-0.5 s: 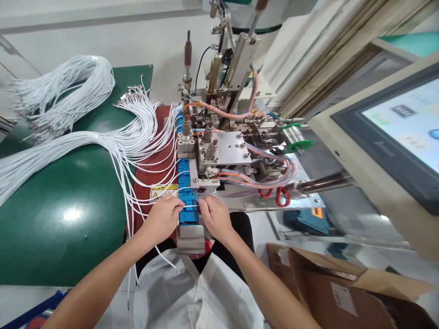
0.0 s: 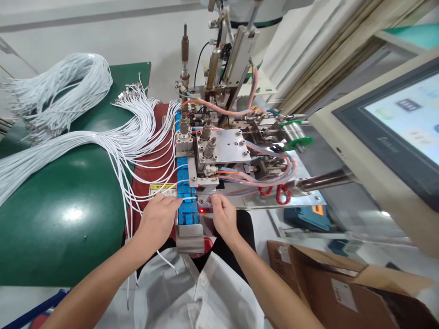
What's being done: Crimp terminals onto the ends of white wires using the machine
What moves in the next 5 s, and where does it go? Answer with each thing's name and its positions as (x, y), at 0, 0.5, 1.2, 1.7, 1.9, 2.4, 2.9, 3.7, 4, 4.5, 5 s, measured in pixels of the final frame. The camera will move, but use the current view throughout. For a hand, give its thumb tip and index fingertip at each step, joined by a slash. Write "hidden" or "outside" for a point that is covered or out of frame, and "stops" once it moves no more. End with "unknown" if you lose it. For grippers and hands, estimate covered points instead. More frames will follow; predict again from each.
white wire: (139, 211) (144, 217) (149, 204) (147, 208) (147, 200) (144, 207) stops
left hand: (177, 206)/(183, 202) (171, 250)/(172, 257) (193, 221)/(204, 207) (196, 213)/(200, 212) (196, 216)/(202, 215) (198, 212)/(199, 215) (196, 212)/(196, 216) (192, 227)/(195, 235) (194, 212)/(193, 216) (192, 211)/(192, 214) (193, 212)/(194, 211)
right hand: (213, 195)/(208, 205) (228, 203)/(219, 216) (209, 210)/(209, 214) (211, 209)/(208, 209) (207, 211)/(206, 217) (205, 209)/(203, 212) (203, 209)/(201, 214) (201, 223)/(200, 229) (199, 214)/(198, 224) (199, 209)/(197, 216) (199, 209)/(198, 212)

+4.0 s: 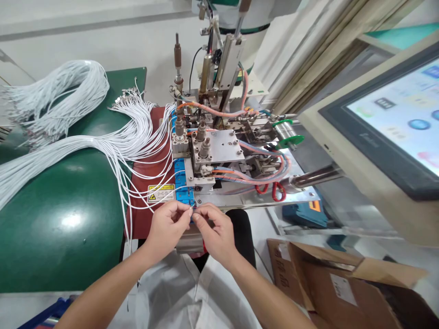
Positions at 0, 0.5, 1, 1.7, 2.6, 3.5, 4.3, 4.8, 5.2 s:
white wire: (131, 219) (131, 219) (131, 219) (131, 219) (131, 219) hidden (134, 214) (137, 208) (140, 210)
white wire: (125, 219) (125, 219) (125, 219) (125, 219) (125, 219) hidden (130, 214) (133, 208) (139, 212)
left hand: (191, 211)/(191, 215) (189, 210)/(190, 214) (190, 212)/(192, 211) (179, 208)/(187, 207) (177, 207)/(184, 208) unknown
right hand: (196, 212)/(196, 223) (196, 208)/(194, 215) (196, 208)/(196, 211) (202, 204)/(201, 210) (198, 197)/(201, 210) (220, 203)/(216, 218) (208, 230)/(206, 227) (201, 219)/(196, 219) (201, 217)/(197, 217)

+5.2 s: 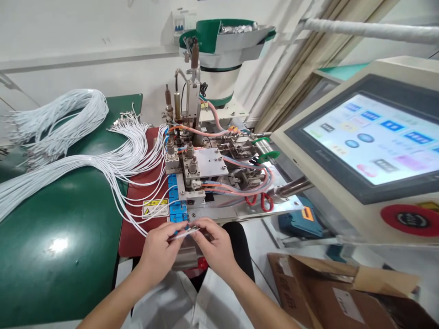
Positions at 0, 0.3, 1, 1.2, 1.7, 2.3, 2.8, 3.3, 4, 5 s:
left hand: (181, 233)/(188, 225) (182, 230)/(186, 226) (189, 234)/(188, 237) (185, 230)/(188, 233) (184, 230)/(188, 230) (184, 229)/(184, 227) (182, 230)/(181, 221) (173, 221)/(175, 224) (174, 220)/(176, 223) (175, 243)/(185, 221)
right hand: (193, 229)/(189, 229) (192, 228)/(189, 229) (191, 226)/(190, 233) (194, 223)/(191, 231) (192, 226)/(190, 234) (189, 223)/(189, 230) (194, 220)/(193, 227) (193, 217)/(193, 223) (191, 212)/(193, 222) (187, 234)/(187, 242)

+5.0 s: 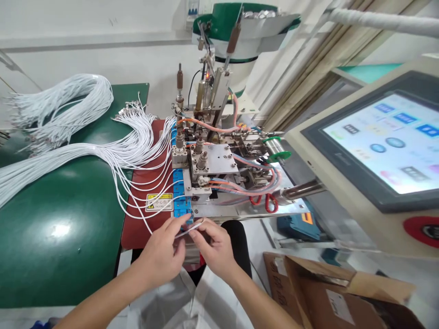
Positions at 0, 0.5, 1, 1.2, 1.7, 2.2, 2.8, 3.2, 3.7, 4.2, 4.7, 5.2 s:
white wire: (145, 224) (145, 228) (143, 232) (142, 232) (143, 232) (144, 233) (145, 231) (139, 241) (138, 239) (144, 232) (138, 228) (132, 229)
left hand: (180, 237)/(190, 217) (192, 228)/(199, 225) (189, 224)/(194, 227) (190, 224)/(194, 228) (189, 225)/(192, 229) (189, 224)/(194, 230) (189, 223)/(192, 230) (186, 229)/(192, 232) (184, 230)/(189, 236) (189, 227)/(193, 233) (182, 219)/(188, 215) (174, 214)/(180, 216)
right hand: (193, 229)/(192, 238) (204, 224)/(201, 226) (199, 226)/(197, 227) (203, 219)/(198, 221) (199, 219)/(196, 223) (197, 221)/(196, 228) (195, 222)/(193, 223) (194, 227)/(193, 230) (193, 225)/(196, 234) (195, 221)/(196, 224) (201, 214)/(199, 219) (198, 214)/(196, 218)

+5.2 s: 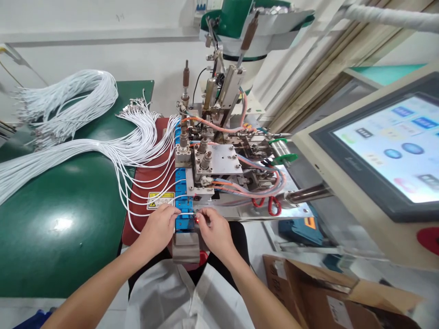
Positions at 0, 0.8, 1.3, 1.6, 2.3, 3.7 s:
white wire: (133, 226) (132, 228) (128, 229) (123, 212) (127, 221) (133, 228)
left hand: (175, 213)/(181, 215) (175, 215)/(182, 216) (189, 216)/(193, 217) unknown
right hand: (199, 214)/(197, 218) (200, 214)/(197, 218) (197, 218)/(193, 222) (192, 216)/(187, 218) (201, 214)/(195, 214) (194, 206)/(197, 218)

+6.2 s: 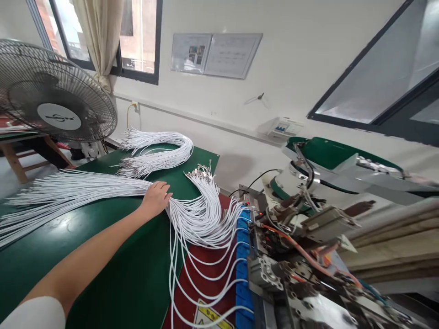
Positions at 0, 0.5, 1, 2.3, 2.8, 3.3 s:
left hand: (170, 193)/(170, 187) (126, 228)/(127, 216) (131, 210)/(130, 206) unknown

